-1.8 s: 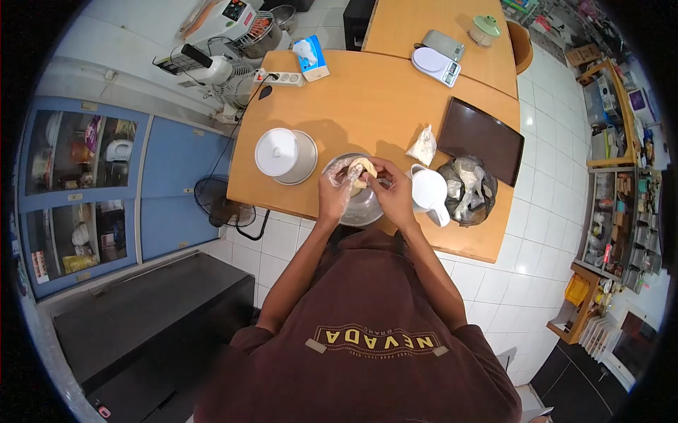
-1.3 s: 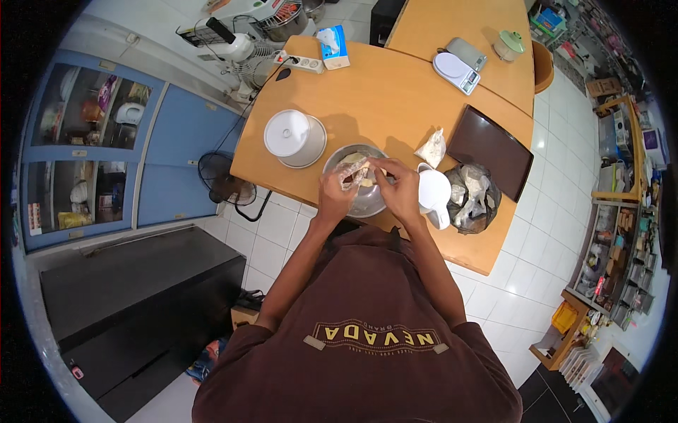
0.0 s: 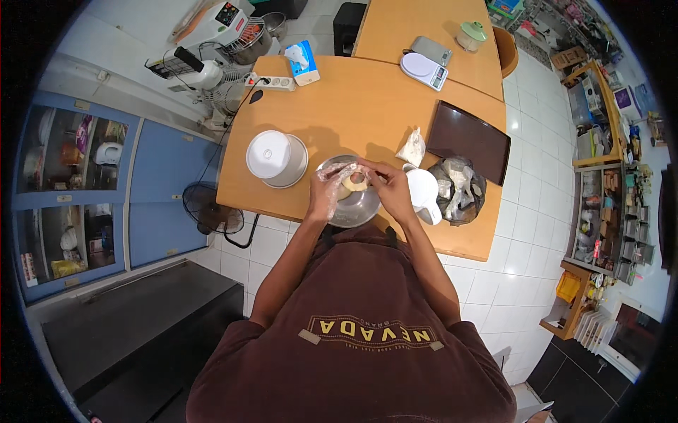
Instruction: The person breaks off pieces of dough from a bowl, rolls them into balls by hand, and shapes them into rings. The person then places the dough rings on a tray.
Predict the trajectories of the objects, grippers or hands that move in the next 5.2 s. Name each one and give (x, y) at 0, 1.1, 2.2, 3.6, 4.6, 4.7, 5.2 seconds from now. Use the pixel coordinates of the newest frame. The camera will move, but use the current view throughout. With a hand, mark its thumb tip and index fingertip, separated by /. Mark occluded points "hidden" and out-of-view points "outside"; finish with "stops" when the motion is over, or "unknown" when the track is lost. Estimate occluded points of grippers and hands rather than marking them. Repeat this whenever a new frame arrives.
left hand: (346, 168)/(352, 163) (355, 173)/(357, 167) (344, 169)/(346, 165) (347, 173)/(350, 168) (361, 176)/(360, 172) stops
right hand: (365, 172)/(359, 160) (368, 175)/(363, 163) (365, 178)/(362, 162) (366, 180)/(365, 168) stops

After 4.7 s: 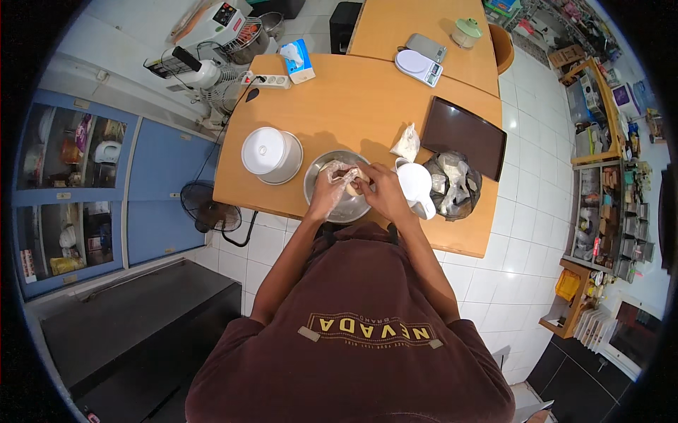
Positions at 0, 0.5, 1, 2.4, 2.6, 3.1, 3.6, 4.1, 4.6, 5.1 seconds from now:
left hand: (353, 170)/(355, 167) (353, 174)/(354, 166) (348, 166)/(349, 163) (343, 163)/(347, 162) (342, 161)/(348, 161) (341, 163)/(346, 159) (343, 159)/(350, 159) (346, 165)/(347, 164) (346, 164)/(350, 162) (341, 164)/(348, 161)
right hand: (362, 178)/(359, 162) (364, 173)/(363, 163) (363, 171)/(358, 162) (364, 173)/(360, 163) (363, 171)/(359, 161) (369, 165)/(361, 154) (368, 167)/(360, 157) stops

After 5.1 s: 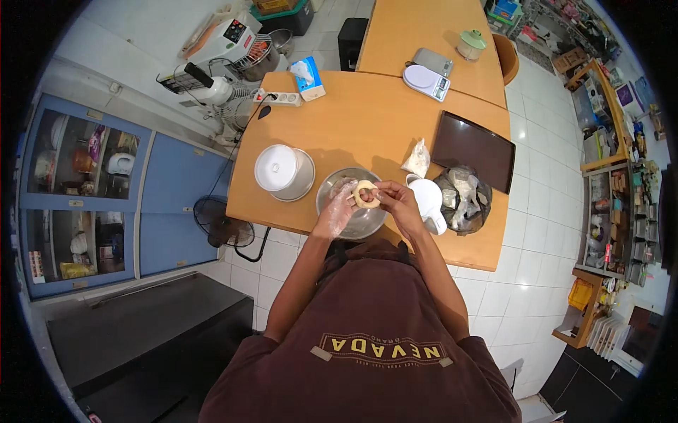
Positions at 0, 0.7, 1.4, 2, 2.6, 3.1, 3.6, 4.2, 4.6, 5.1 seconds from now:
left hand: (352, 181)/(358, 177) (351, 177)/(361, 177) (352, 174)/(361, 174) (360, 186)/(359, 178) (360, 193)/(359, 182) (356, 191)/(355, 179) (358, 189)/(354, 179) (361, 187)/(363, 182) (358, 183)/(360, 182) (353, 183)/(356, 178)

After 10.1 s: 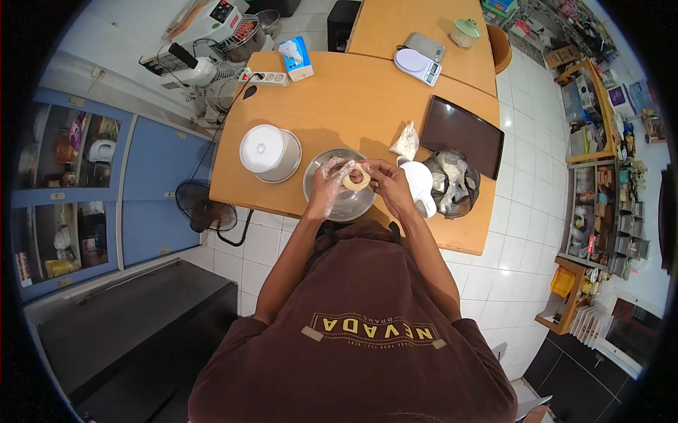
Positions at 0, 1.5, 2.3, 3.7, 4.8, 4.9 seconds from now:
right hand: (366, 165)/(361, 163) (365, 168)/(361, 157) (369, 165)/(368, 150) (363, 174)/(363, 154) (371, 169)/(371, 149) (370, 168)/(371, 148)

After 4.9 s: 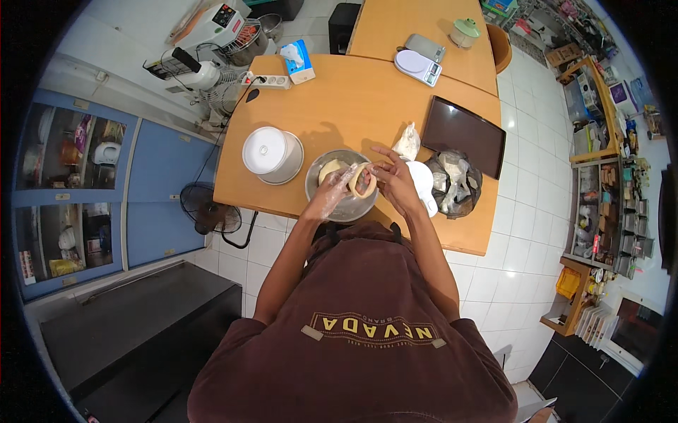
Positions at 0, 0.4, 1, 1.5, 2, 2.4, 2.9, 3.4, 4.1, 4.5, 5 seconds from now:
right hand: (369, 168)/(370, 148) (372, 167)/(372, 147) (364, 172)/(368, 150) (364, 175)/(364, 154) (364, 174)/(362, 164) (364, 174)/(359, 163) (362, 172)/(359, 161) stops

